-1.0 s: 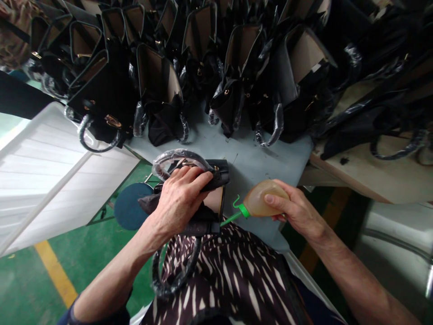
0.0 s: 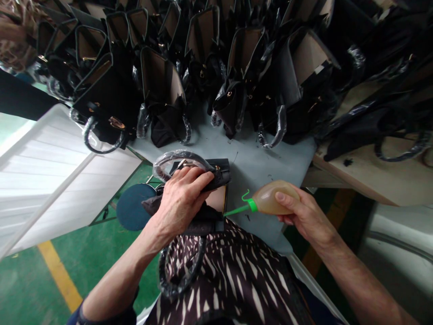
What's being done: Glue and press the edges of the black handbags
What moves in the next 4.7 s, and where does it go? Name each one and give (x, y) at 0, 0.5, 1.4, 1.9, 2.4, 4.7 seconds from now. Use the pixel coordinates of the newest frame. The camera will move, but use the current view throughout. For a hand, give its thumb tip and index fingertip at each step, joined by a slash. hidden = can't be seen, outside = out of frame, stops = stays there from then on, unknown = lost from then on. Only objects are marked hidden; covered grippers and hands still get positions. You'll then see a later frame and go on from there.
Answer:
glue squeeze bottle with green nozzle: (273, 199) (272, 205) (263, 209) outside hidden (288, 117)
black handbag with plastic-wrapped handles: (194, 201) (194, 202) (193, 199) (192, 200) (194, 199) (215, 176)
left hand: (212, 188)/(214, 177) (213, 187)/(215, 176) (210, 180)/(211, 169) (210, 179)/(210, 169) (206, 179)/(202, 174) (193, 220)/(198, 214)
right hand: (275, 193)/(271, 194) (273, 199)/(268, 200) (263, 195)/(250, 208) (385, 156)/(367, 164) unknown

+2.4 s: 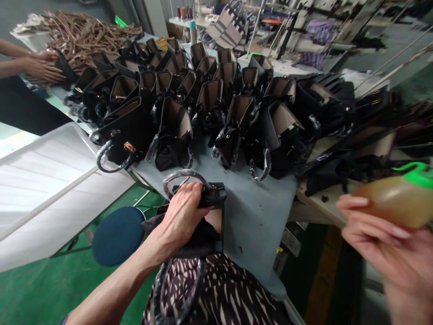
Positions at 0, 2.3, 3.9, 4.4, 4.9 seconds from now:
glue squeeze bottle with green nozzle: hidden (270, 162) (274, 168) (271, 169) (272, 186)
black handbag with plastic-wrapped handles: (192, 224) (213, 202) hidden hidden (217, 211)
left hand: (207, 204)/(204, 199) (190, 246)/(194, 240) unknown

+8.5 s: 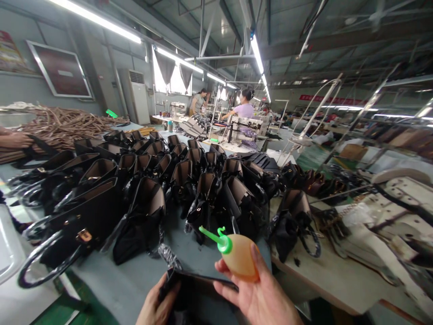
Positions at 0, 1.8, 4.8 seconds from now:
glue squeeze bottle with green nozzle: (239, 256) (247, 260) (221, 256)
black handbag with plastic-wrapped handles: (202, 302) outside hidden
left hand: (182, 279)/(185, 274) (161, 301)/(150, 306) unknown
right hand: (256, 246)/(234, 247) (251, 259)/(244, 253) (222, 270)/(220, 236)

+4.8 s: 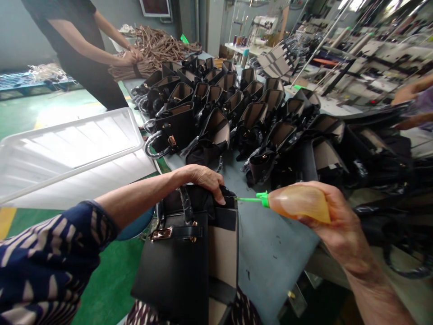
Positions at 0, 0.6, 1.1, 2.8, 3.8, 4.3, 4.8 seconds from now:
glue squeeze bottle with green nozzle: (296, 203) (296, 207) (293, 212) (289, 236) (285, 247) (295, 241) (282, 223)
black handbag with plastic-wrapped handles: hidden (192, 252) (193, 249) (195, 238) (197, 234) (199, 209) (203, 200)
right hand: (294, 214)/(301, 187) (296, 217)/(300, 191) (293, 221)/(295, 196) (291, 246)/(290, 219) (286, 257)/(284, 231) (299, 241)/(295, 225) (285, 226)/(288, 212)

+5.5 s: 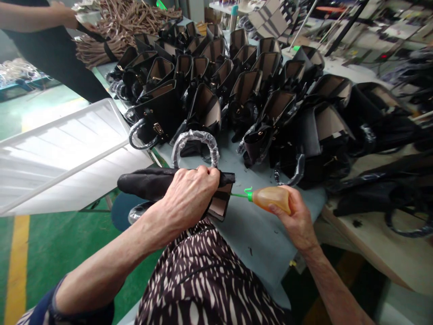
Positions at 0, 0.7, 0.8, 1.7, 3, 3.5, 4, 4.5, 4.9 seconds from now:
glue squeeze bottle with green nozzle: (271, 199) (267, 202) (266, 203) (263, 208) (259, 218) (263, 218) (260, 219) (258, 221) (257, 222)
black handbag with plastic-wrapped handles: (189, 193) (186, 200) (185, 200) (183, 207) (182, 221) stops
left hand: (200, 188)/(210, 185) (204, 197)/(209, 190) (203, 197)/(209, 191) (196, 205)/(206, 193) (187, 236)/(202, 208) (182, 238)/(198, 210) (183, 237)/(199, 209) stops
right hand: (269, 202)/(278, 188) (266, 204)/(272, 192) (266, 204)/(272, 193) (263, 210)/(268, 198) (259, 218)/(262, 208) (264, 215)/(264, 212) (261, 216)/(261, 213) (259, 218)/(259, 215) (258, 220)/(258, 214)

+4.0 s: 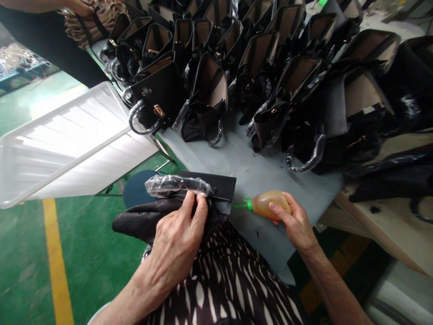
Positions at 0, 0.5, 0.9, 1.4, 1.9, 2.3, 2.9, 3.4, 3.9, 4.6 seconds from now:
glue squeeze bottle with green nozzle: (270, 205) (267, 207) (267, 208) (265, 212) (262, 216) (260, 219) (258, 223) (259, 218) stops
left hand: (190, 222)/(205, 195) (190, 223)/(204, 195) (192, 222)/(204, 196) (190, 221)/(205, 195) (190, 221)/(205, 195) (193, 218)/(205, 195) (192, 211)/(203, 189) (189, 198)/(193, 188) stops
right hand: (271, 202)/(271, 199) (269, 204)/(269, 200) (268, 206)/(268, 200) (266, 209)/(266, 201) (264, 213)/(261, 203) (262, 217)/(259, 206) (259, 220)/(255, 213) (260, 214)/(254, 211) (258, 211)/(251, 208) (258, 212)/(250, 210)

